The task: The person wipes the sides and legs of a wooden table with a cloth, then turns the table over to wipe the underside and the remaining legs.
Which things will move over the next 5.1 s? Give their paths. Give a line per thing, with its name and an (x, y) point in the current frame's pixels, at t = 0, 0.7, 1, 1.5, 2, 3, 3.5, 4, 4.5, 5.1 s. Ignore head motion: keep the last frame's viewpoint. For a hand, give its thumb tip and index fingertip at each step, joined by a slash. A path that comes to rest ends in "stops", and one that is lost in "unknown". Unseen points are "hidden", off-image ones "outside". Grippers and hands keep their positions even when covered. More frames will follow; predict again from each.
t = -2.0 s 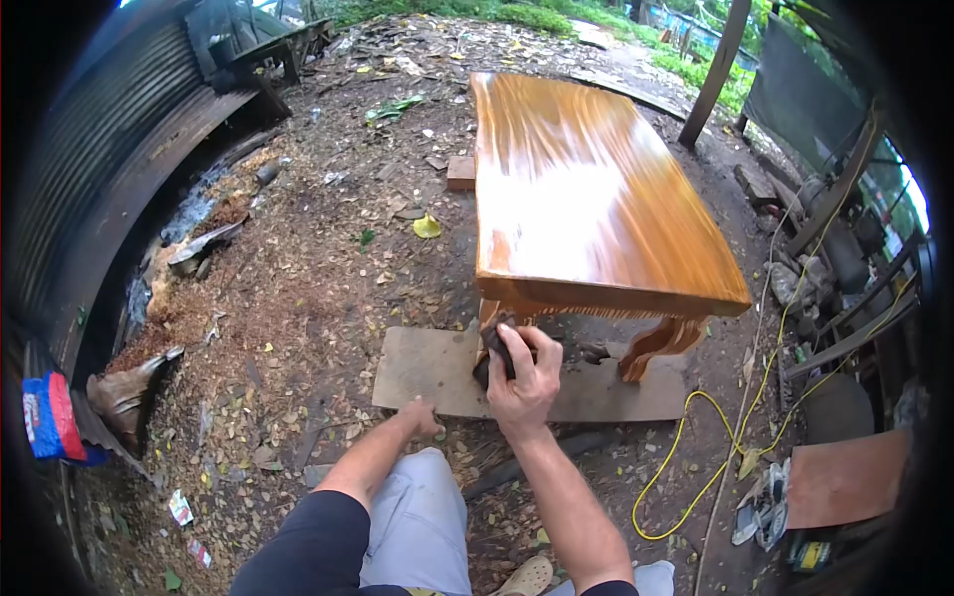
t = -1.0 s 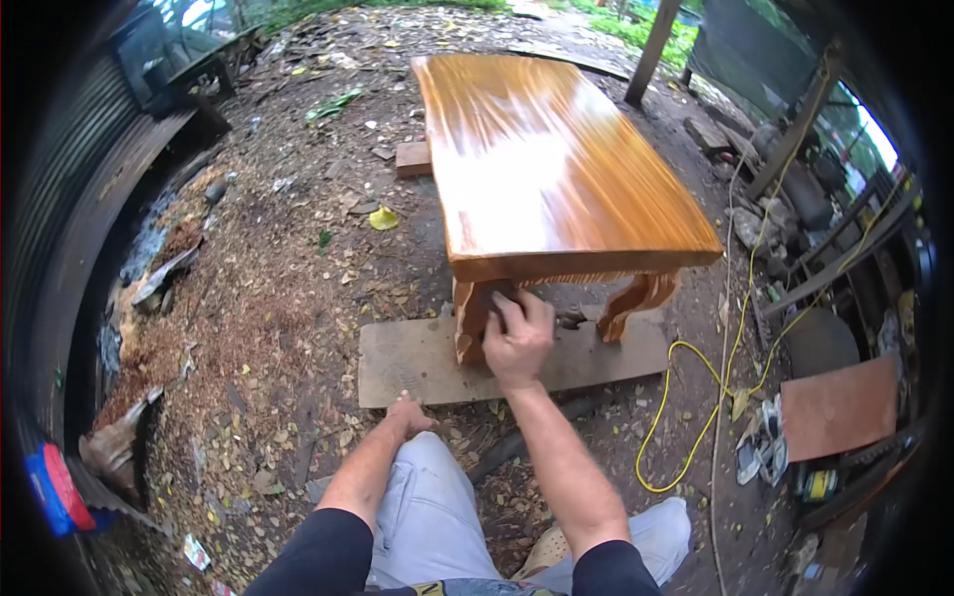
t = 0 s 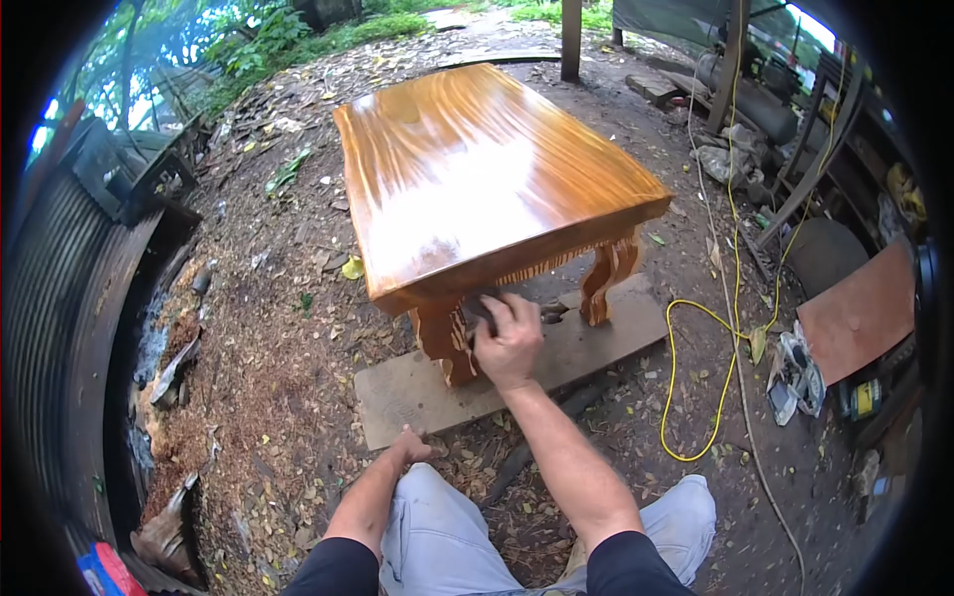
dark brown cloth: (477, 310) (486, 265) (554, 282) (564, 276) (597, 262) (627, 225) (604, 233) (616, 247) (676, 219) (640, 226)
right hand: (487, 315)/(487, 295) (489, 299)/(484, 274) (558, 295)/(558, 275) (564, 292)/(566, 271) (583, 277)/(587, 256) (629, 236)/(640, 216) (609, 242)/(621, 222) (623, 252)/(634, 237) (685, 223)/(681, 198) (642, 228)/(652, 214)

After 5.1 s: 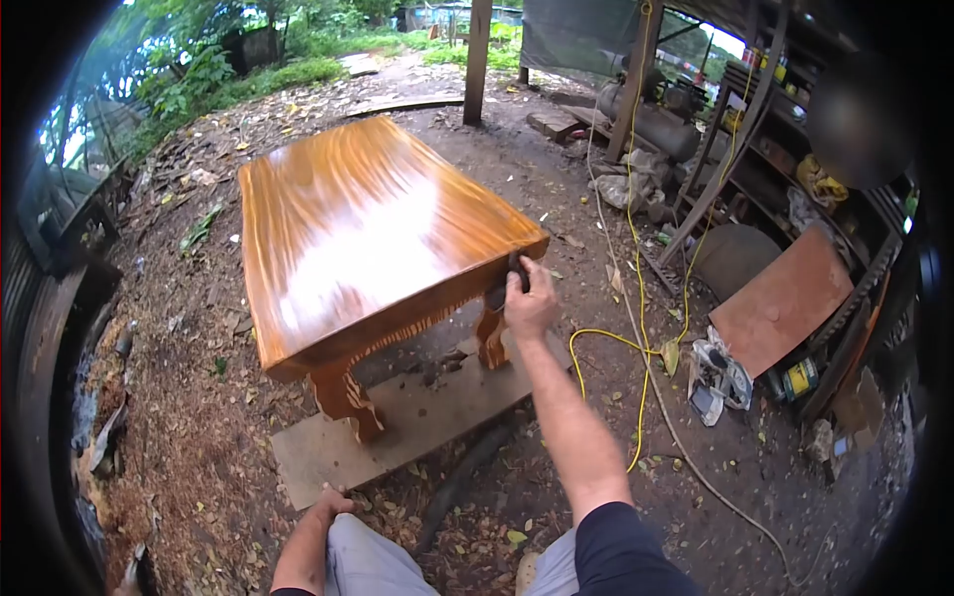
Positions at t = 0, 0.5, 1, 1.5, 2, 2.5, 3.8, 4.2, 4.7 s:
dark brown cloth: (513, 273) (501, 266) (529, 256) (545, 248) (541, 255) (523, 270) (533, 276) (548, 264) (543, 273)
right hand: (515, 274)/(525, 259) (504, 270)/(513, 252) (529, 258)/(541, 246) (548, 249)/(557, 236) (546, 252)/(558, 240) (524, 271)/(534, 259) (543, 272)/(556, 259) (558, 259)/(570, 245) (551, 265)/(558, 254)

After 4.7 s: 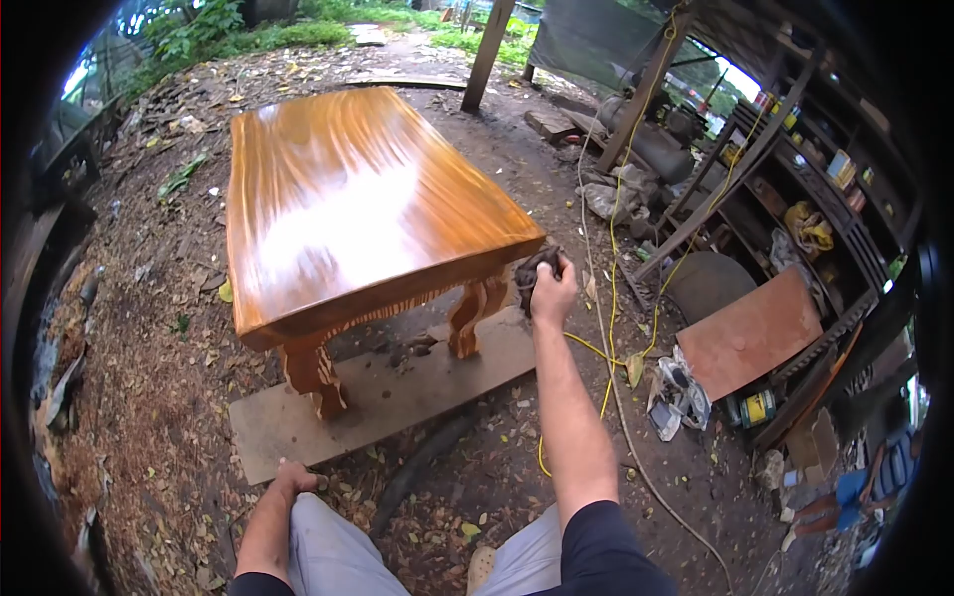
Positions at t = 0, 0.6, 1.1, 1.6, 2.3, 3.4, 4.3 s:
dark brown cloth: (535, 271) (331, 389) (347, 353) (357, 393) (297, 353) (300, 366) (319, 355)
left hand: (326, 481)/(302, 473) (327, 479)/(304, 473) (329, 479)/(303, 473) (321, 488)/(299, 463) (315, 498)/(297, 464) stops
right hand: (544, 265)/(553, 255) (336, 384)/(335, 361) (357, 367)/(346, 347) (362, 389)/(372, 372) (313, 338)/(323, 329) (305, 377)/(306, 361) (320, 354)/(323, 337)

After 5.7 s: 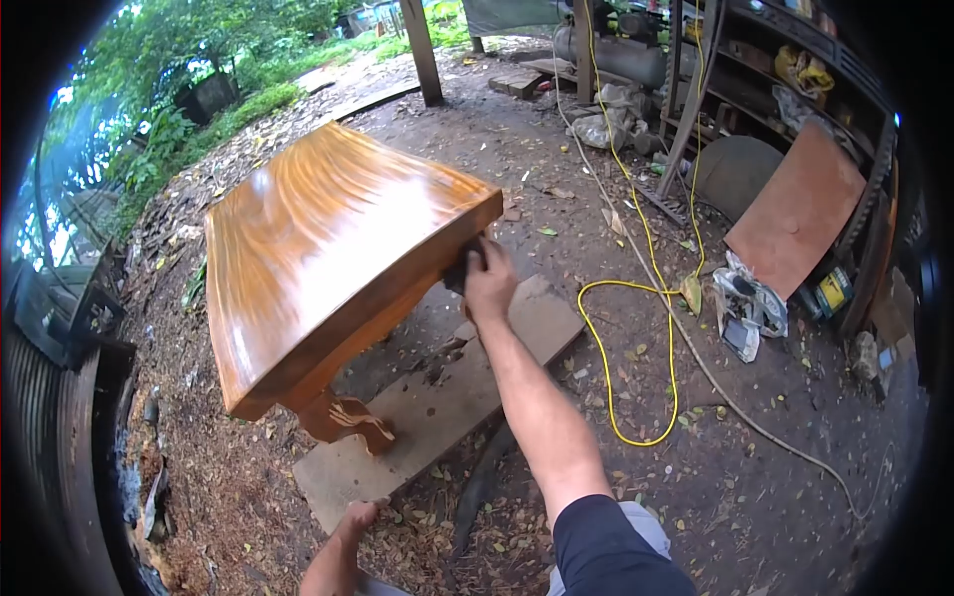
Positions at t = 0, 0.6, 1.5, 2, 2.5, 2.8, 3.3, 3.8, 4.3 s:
dark brown cloth: (464, 264) (453, 271) (477, 276) (484, 274) (469, 293) (473, 296) (482, 322) (480, 296) (484, 334)
left hand: (384, 501)/(377, 509) (403, 493)/(358, 490) (394, 486)/(356, 491) (395, 487)/(355, 488) (397, 489)/(355, 491) (396, 489)/(354, 490) (396, 488)/(356, 488) (396, 491)/(354, 490) (392, 494)/(352, 492)
right hand: (475, 254)/(482, 238) (466, 254)/(473, 238) (481, 275)/(476, 259) (492, 279)/(487, 263) (477, 285)/(475, 271) (480, 295)/(482, 279) (488, 319)/(494, 312) (489, 291)/(499, 282) (492, 334)/(498, 325)

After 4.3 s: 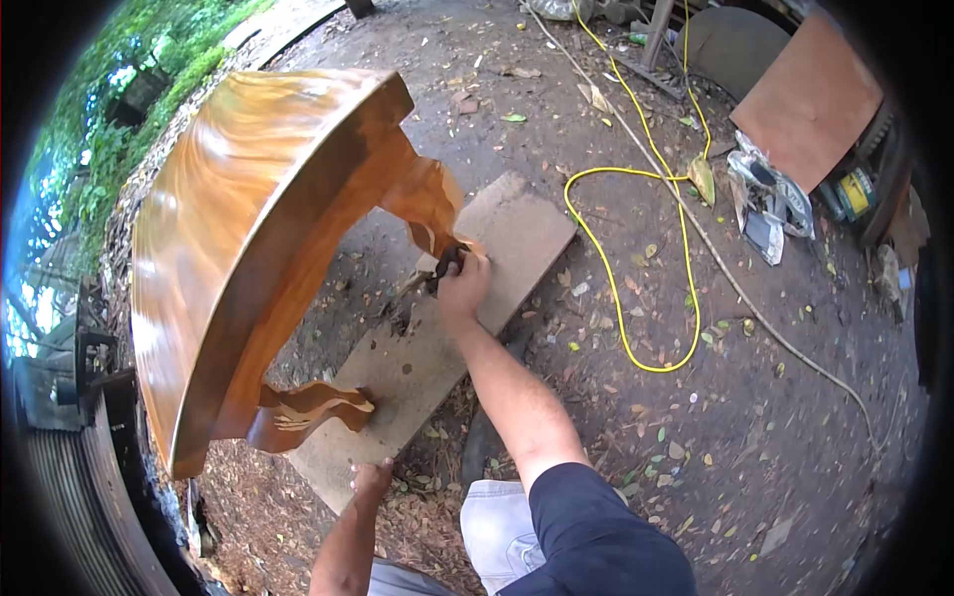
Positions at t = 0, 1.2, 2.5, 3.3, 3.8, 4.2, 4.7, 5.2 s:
dark brown cloth: (446, 267) (470, 270) (451, 242) (399, 191) (406, 180) (446, 249) (494, 263) (400, 192)
right hand: (457, 265)/(462, 252) (478, 260)/(484, 255) (462, 232)/(467, 220) (421, 191)/(414, 169) (426, 178)/(426, 157) (455, 231)/(461, 221) (501, 263)/(501, 254) (414, 188)/(408, 168)

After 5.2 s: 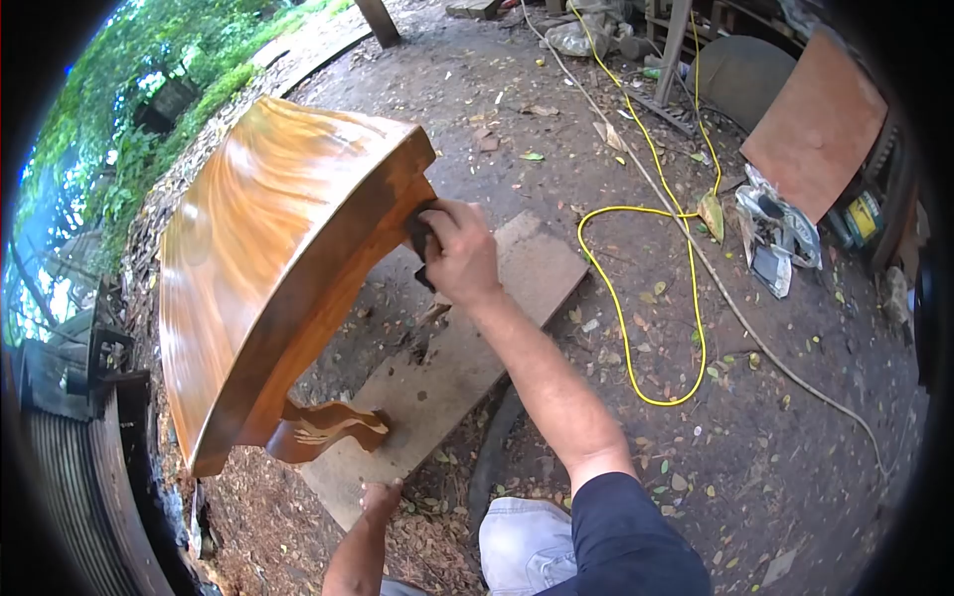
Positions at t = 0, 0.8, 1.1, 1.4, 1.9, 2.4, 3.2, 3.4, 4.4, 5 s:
dark brown cloth: (422, 235) (516, 288) (523, 343) (487, 403) (460, 400) (456, 482) (283, 483) (309, 474) (311, 471) (300, 484)
left hand: (401, 482)/(363, 484) (400, 481)/(369, 484) (402, 481)/(379, 484) (400, 482)/(361, 485) (397, 483)/(359, 488) (398, 480)/(364, 485) (365, 504)/(330, 494) (365, 504)/(328, 495) unknown
right hand: (435, 232)/(429, 214) (521, 291)/(519, 282) (532, 322)/(537, 313) (489, 384)/(482, 376) (452, 402)/(458, 379) (430, 471)/(434, 451) (287, 478)/(271, 474) (313, 475)/(299, 470) (314, 464)/(304, 453) (305, 472)/(286, 459)

